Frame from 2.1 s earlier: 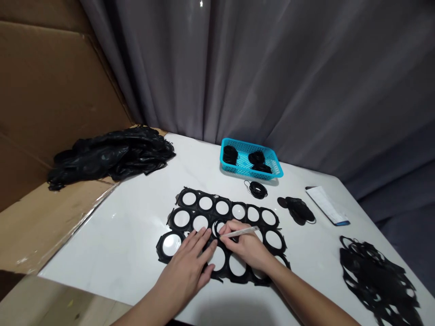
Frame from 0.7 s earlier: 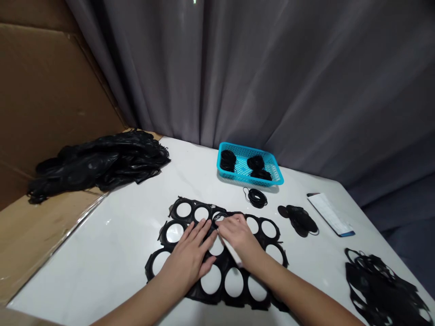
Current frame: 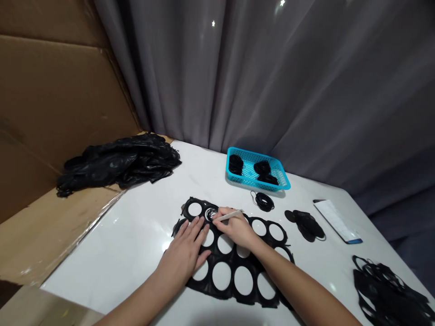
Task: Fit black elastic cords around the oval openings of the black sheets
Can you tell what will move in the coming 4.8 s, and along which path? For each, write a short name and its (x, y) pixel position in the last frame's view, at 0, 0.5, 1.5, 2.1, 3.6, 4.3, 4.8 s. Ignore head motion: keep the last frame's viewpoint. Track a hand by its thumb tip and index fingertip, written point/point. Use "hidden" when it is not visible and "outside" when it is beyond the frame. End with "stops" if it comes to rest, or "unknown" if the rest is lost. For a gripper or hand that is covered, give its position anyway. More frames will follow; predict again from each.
white pen-shaped tool: (229, 216) (223, 232) (211, 210) (211, 214) (215, 209) (204, 241) (234, 197)
bunch of black rubber rings: (211, 215) (211, 216) (193, 210) (193, 212) (196, 213) (185, 235) (221, 192)
left hand: (208, 248)/(210, 226) (207, 248)/(210, 227) (199, 247)/(195, 223) (200, 247)/(194, 223) (191, 261)/(189, 238) (186, 273)/(187, 248) (189, 274)/(188, 249)
right hand: (215, 220)/(216, 224) (213, 225)/(210, 227) (196, 216)/(198, 219) (196, 218)/(198, 221) (200, 217)/(203, 221) (188, 246)/(189, 251) (220, 197)/(221, 203)

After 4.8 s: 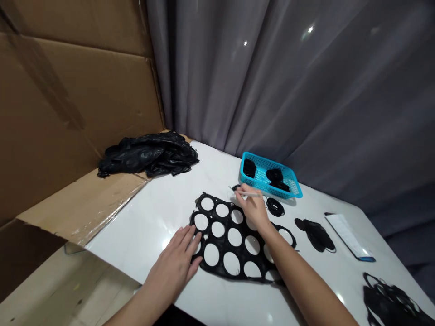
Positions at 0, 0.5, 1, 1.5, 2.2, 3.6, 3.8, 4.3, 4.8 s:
white pen-shaped tool: (249, 194) (239, 230) (236, 235) (242, 219) (235, 258) (215, 248) (213, 251) (207, 269) (283, 209)
bunch of black rubber rings: (237, 188) (218, 227) (218, 227) (227, 209) (211, 255) (193, 248) (192, 250) (191, 250) (256, 205)
left hand: (203, 255)/(204, 234) (213, 260)/(218, 239) (212, 259)/(217, 239) (211, 258)/(217, 240) (203, 293)/(210, 269) (188, 294)/(195, 271) (187, 294)/(196, 272) (186, 294)/(196, 271) (189, 285)/(195, 270)
right hand: (236, 193)/(236, 198) (223, 234)/(226, 238) (221, 236)/(225, 241) (237, 214)/(233, 214) (217, 263)/(220, 270) (197, 256)/(200, 263) (197, 257)/(200, 264) (196, 268)/(193, 272) (258, 204)/(265, 213)

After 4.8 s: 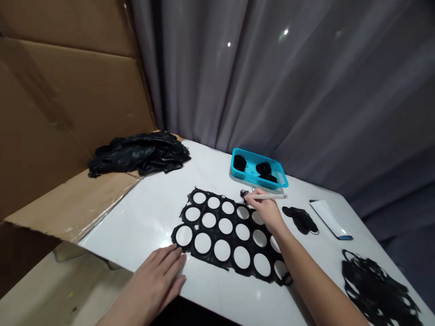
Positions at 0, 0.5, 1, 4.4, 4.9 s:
white pen-shaped tool: (268, 197) (283, 218) (275, 215) hidden hidden
bunch of black rubber rings: (245, 195) (256, 221) (257, 219) hidden hidden
left hand: (183, 272)/(189, 257) (216, 245)/(226, 225) (221, 215)/(226, 203) unknown
right hand: (246, 194)/(253, 202) (266, 217)/(271, 224) (262, 215)/(265, 220) unknown

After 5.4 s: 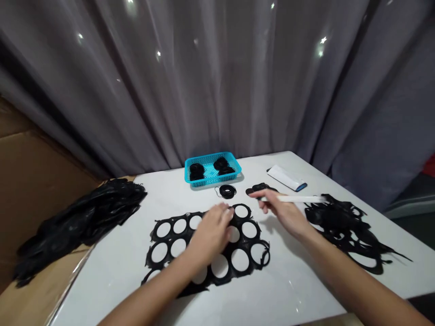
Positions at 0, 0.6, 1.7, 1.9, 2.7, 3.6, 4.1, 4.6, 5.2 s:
white pen-shaped tool: (294, 199) (257, 204) (256, 203) (256, 202) (257, 213) (267, 226) (267, 248) (299, 206) (292, 216)
bunch of thin black elastic cords: hidden hidden hidden hidden (245, 197) (249, 228) (249, 229) (273, 211) (284, 221)
left hand: (239, 233)/(240, 218) (246, 241)/(245, 222) (245, 240)/(245, 223) (243, 241)/(245, 223) (244, 241)/(245, 223) (244, 262)/(253, 241) (244, 262)/(253, 242) (267, 278)/(264, 266) (251, 274)/(261, 264)
right hand: (266, 190)/(255, 196) (243, 211)/(246, 214) (244, 209)/(249, 213) (243, 209)/(248, 212) (250, 202)/(246, 202) (252, 231)/(255, 236) (259, 234)/(251, 229) (277, 207)/(286, 210) (291, 216)/(295, 214)

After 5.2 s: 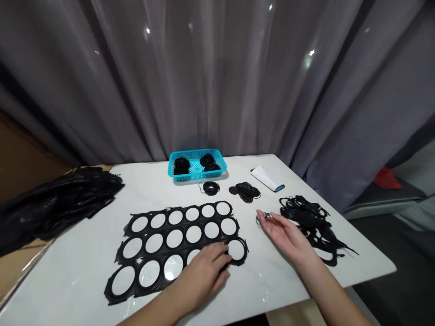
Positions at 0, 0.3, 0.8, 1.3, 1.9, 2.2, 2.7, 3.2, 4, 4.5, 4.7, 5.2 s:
white pen-shaped tool: (268, 216) (260, 246) (256, 249) (271, 214) (232, 253) (234, 254) (235, 269) (245, 209) (226, 227) (224, 258) (236, 202) (226, 205)
bunch of thin black elastic cords: (260, 220) (241, 240) (240, 241) (248, 221) (217, 253) (218, 254) (216, 256) (228, 211) (212, 230) (211, 231) (225, 199) (208, 223)
left hand: (225, 271)/(235, 260) (221, 280)/(235, 263) (221, 280)/(235, 263) (215, 289)/(232, 266) (204, 297)/(218, 273) (204, 297)/(218, 274) (201, 298)/(218, 273) (205, 293)/(216, 266) (206, 271)/(213, 246) (206, 271)/(214, 245) (207, 273)/(214, 247) (209, 227)/(204, 205)
right hand: (267, 216)/(271, 214) (240, 250)/(247, 256) (238, 256)/(243, 264) (251, 214)/(256, 222) (218, 261)/(229, 267) (218, 261)/(227, 268) (220, 271)/(222, 279) (231, 211)/(236, 219) (212, 234)/(220, 239) (214, 244)/(211, 246) (229, 202)/(228, 207) (207, 215)/(219, 217)

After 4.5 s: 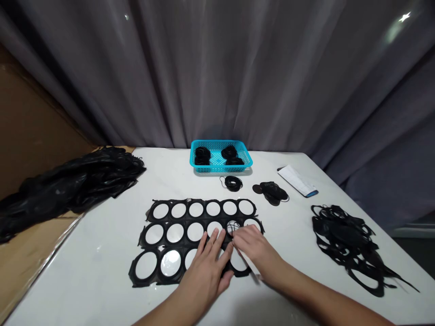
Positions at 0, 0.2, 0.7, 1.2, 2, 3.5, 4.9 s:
white pen-shaped tool: (247, 259) (264, 201) (259, 205) (256, 217) (246, 202) (245, 204) (226, 206)
bunch of thin black elastic cords: (233, 227) (251, 196) (234, 222) (234, 230) (234, 202) (231, 202) (213, 210)
left hand: (225, 266)/(235, 243) (225, 268)/(235, 245) (236, 226)/(229, 200) (233, 223)/(231, 207) (223, 240)/(229, 220) (223, 240)/(229, 221) (210, 241)/(212, 223)
right hand: (237, 242)/(233, 244) (255, 200)/(253, 205) (237, 214)/(248, 217) (246, 225)/(251, 224) (231, 209)/(237, 212) (230, 210)/(235, 214) (213, 213)/(217, 217)

